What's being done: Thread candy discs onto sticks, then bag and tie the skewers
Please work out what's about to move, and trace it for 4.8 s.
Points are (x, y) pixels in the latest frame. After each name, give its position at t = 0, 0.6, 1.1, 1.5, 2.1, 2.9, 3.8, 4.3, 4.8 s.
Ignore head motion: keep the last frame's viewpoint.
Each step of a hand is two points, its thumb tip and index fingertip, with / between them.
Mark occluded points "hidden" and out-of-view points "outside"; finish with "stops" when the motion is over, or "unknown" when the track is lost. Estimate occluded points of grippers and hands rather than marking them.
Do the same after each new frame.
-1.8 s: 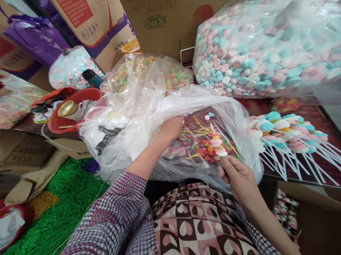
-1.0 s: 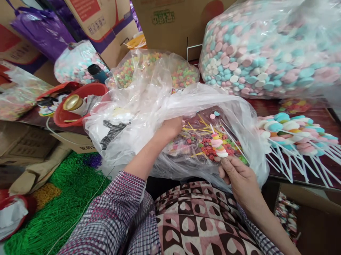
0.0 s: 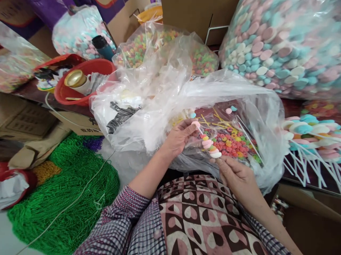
pink and white candy skewer: (210, 146) (216, 149) (212, 146) (205, 145) (211, 136) (211, 135) (213, 140) (328, 138) hidden
pink candy disc: (196, 125) (201, 134) (200, 130) (197, 131) hidden hidden hidden hidden hidden
left hand: (199, 124)/(197, 122) (206, 134)/(205, 131) (202, 130)/(203, 125) (201, 131)/(199, 128) unknown
right hand: (216, 159)/(210, 162) (226, 161)/(220, 168) (217, 157)/(211, 163) (213, 157)/(208, 166) (219, 152)/(212, 154) (212, 159)/(207, 162) (237, 161)/(231, 159) outside/(329, 151) (299, 145)/(286, 135)

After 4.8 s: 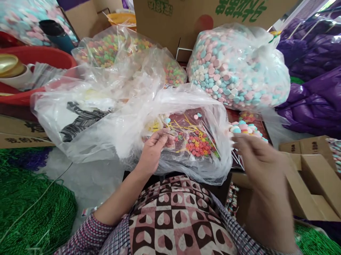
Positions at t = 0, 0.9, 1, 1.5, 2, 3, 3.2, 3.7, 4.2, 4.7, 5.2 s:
white stick with blue and pink candy discs: hidden (191, 138) (186, 141) (191, 148) (202, 140) (201, 128) (200, 128) (198, 126) (195, 124) (190, 134) (190, 137)
blue candy disc: (168, 120) (168, 120) (168, 120) (168, 120) (168, 120) hidden hidden (170, 122) (176, 131) (175, 134) (172, 135)
pink candy disc: (196, 117) (196, 117) (196, 117) (196, 117) (196, 117) (196, 117) (196, 117) (190, 122) (181, 131) (177, 133) (174, 136)
left hand: (169, 134)/(169, 130) (180, 140)/(184, 136) (183, 141)/(187, 138) (181, 138)/(184, 139) (188, 149)/(193, 146) (169, 122)/(171, 123) (165, 121)/(166, 121) (169, 123)/(169, 122) (178, 130)/(178, 129) (180, 132)/(182, 133) (176, 135)/(175, 133)
right hand: (238, 141)/(231, 135) (190, 142)/(189, 141) (186, 145)/(184, 144) (190, 136)/(190, 135) (216, 125)/(217, 125) (200, 130)/(199, 135) (200, 118)/(198, 125) (192, 117)/(194, 117) (181, 129)/(184, 129) (181, 132)/(178, 136) (187, 143)/(182, 148)

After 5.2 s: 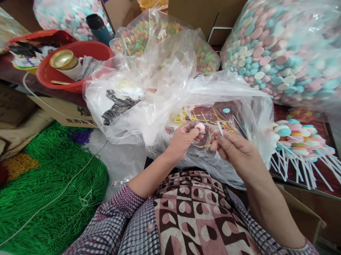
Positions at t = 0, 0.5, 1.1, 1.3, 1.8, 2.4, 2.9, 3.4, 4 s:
white stick with blue and pink candy discs: (221, 131) (209, 140) (211, 143) (213, 143) (220, 132) (214, 128) (222, 132) (213, 135) (213, 135)
blue candy disc: (199, 127) (203, 129) (201, 130) (212, 142) hidden hidden hidden hidden hidden
left hand: (204, 127)/(202, 125) (202, 133)/(205, 126) (199, 133)/(204, 127) (209, 145)/(215, 138) (182, 128)/(182, 129) (190, 133)/(189, 132) (202, 139)/(199, 138) (184, 131)/(185, 131) (190, 117)/(189, 120)
right hand: (217, 137)/(209, 142) (210, 144)/(206, 152) (214, 157)/(209, 159) (215, 153)/(218, 166) (218, 138)/(214, 143) (212, 133)/(206, 134) (220, 139)/(214, 141) (213, 140)/(209, 144) (213, 141)/(209, 144)

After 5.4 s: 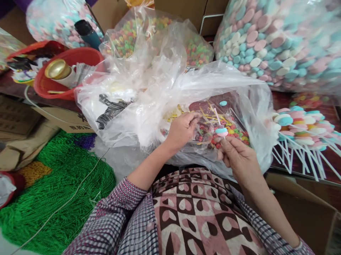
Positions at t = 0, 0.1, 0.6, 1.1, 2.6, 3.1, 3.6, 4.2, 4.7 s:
white stick with blue and pink candy discs: (222, 132) (223, 132) (217, 136) (210, 139) (234, 132) (236, 130) (236, 130) (232, 119) (223, 122)
blue and pink candy disc pair: hidden hidden hidden hidden (206, 94) (206, 94) (210, 102) (218, 129) (212, 131)
left hand: (199, 120)/(203, 118) (195, 121)/(197, 121) stops
right hand: (219, 140)/(217, 149) (221, 139)/(219, 147) (216, 144)/(212, 148) (211, 147)/(206, 151) (234, 139)/(225, 144) (236, 138)/(225, 142) (237, 139)/(227, 144) (221, 129)/(219, 130) (214, 132)/(213, 132)

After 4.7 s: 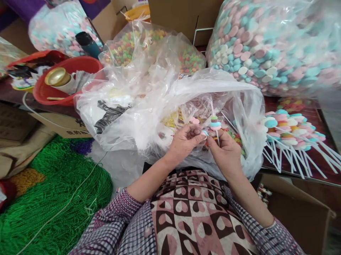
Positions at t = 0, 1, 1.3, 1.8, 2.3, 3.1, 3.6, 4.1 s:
white stick with blue and pink candy discs: (215, 125) (219, 125) (208, 147) (206, 148) (206, 148) (209, 139) (177, 132) (190, 132)
blue and pink candy disc pair: (205, 134) (198, 135) (194, 130) (194, 129) (196, 131) hidden hidden hidden
left hand: (209, 136)/(201, 130) (202, 133)/(203, 134) (199, 130)/(198, 127) (199, 129)/(198, 126) (198, 134)/(199, 128) (192, 139)/(196, 127) (162, 137)/(162, 136) (167, 133)/(167, 133)
right hand: (207, 135)/(207, 134) (216, 136)/(209, 136) (211, 157)/(203, 158) (209, 159)/(203, 164) (209, 160)/(202, 164) (208, 149)/(209, 158) (181, 140)/(178, 144) (191, 140)/(188, 144)

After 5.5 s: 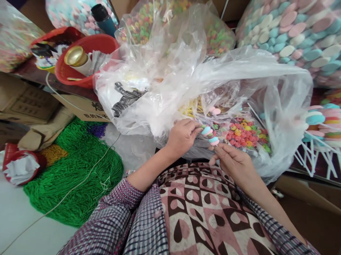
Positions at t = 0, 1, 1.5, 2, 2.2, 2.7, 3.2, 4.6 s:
white stick with blue and pink candy discs: (210, 136) (252, 130) (244, 130) (239, 130) (236, 130) (237, 127) (222, 119) (225, 106)
left hand: (201, 127)/(201, 128) (188, 116)/(187, 117) (212, 138)/(212, 137) (209, 133)/(207, 133) (212, 135)/(210, 133) (193, 118)/(194, 114) (182, 110)/(185, 111) (209, 126)/(204, 125)
right hand: (214, 147)/(209, 153) (245, 143)/(240, 149) (240, 142)/(234, 147) (235, 142)/(231, 147) (233, 143)/(229, 149) (235, 139)/(229, 142) (221, 130)/(214, 132) (222, 117)/(219, 119)

